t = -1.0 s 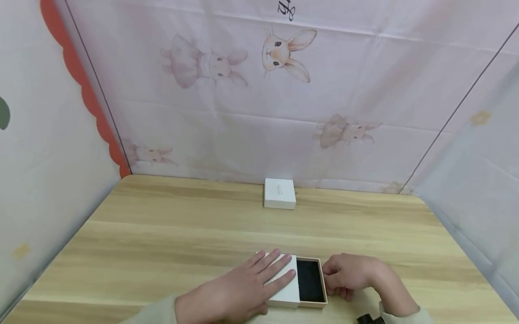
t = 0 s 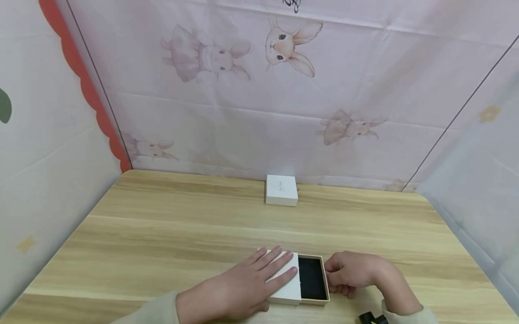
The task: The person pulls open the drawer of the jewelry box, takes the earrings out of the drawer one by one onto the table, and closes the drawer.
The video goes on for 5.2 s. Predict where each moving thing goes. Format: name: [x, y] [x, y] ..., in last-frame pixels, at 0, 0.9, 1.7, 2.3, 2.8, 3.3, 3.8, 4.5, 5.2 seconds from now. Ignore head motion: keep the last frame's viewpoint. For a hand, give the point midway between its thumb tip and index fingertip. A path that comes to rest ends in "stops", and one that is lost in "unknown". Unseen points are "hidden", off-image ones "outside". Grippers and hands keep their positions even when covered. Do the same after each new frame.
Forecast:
right hand: [327, 286] [328, 283] [330, 282] [333, 281] [334, 282] [335, 282] [335, 282] [323, 254] [299, 272]

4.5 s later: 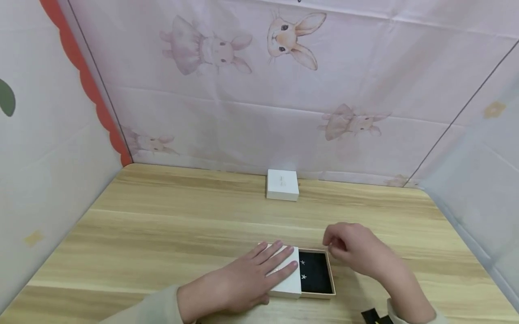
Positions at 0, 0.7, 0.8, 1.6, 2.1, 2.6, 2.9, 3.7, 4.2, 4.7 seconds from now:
small star earring: [302, 263] hidden hidden [304, 264] [304, 265] [304, 266] [305, 265] [305, 267] [308, 265] [316, 260]
right hand: [324, 250] [300, 268] [299, 267] [301, 267] [304, 268] [305, 268] [305, 268] [307, 268] [309, 263] [316, 258]

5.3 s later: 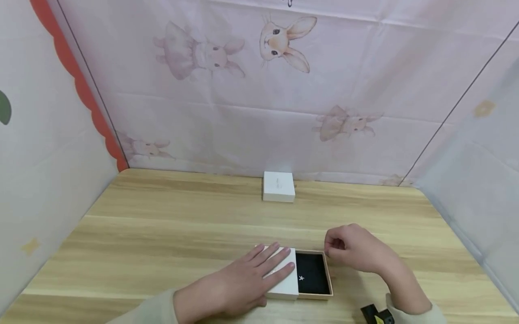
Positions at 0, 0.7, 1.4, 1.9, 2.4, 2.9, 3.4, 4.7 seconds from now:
right hand: [324, 252] [332, 251] [334, 254] [334, 258] [333, 261] [333, 262] [332, 261] [301, 261]

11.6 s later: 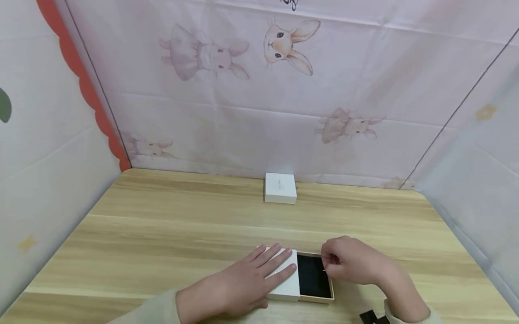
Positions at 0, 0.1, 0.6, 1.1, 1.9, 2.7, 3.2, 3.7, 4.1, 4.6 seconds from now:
small star earring: [324, 270] [325, 270] [331, 270] [335, 274] [339, 273] [340, 273] [340, 273] [340, 272] [339, 272] hidden
right hand: [326, 267] [326, 266] [331, 267] [336, 273] [341, 272] [343, 273] [344, 273] [340, 272] [340, 272] [335, 272]

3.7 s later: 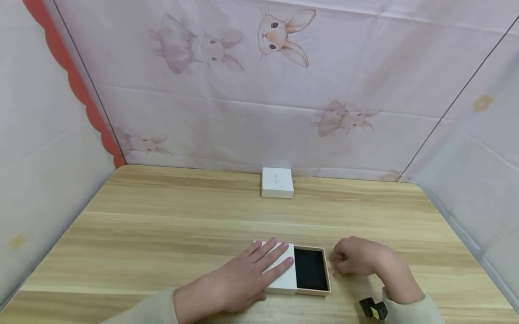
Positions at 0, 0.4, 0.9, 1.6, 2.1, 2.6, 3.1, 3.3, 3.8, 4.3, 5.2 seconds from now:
right hand: [336, 266] [337, 266] [332, 266] [331, 276] [330, 274] [331, 275] [332, 277] [333, 277] [331, 276] stops

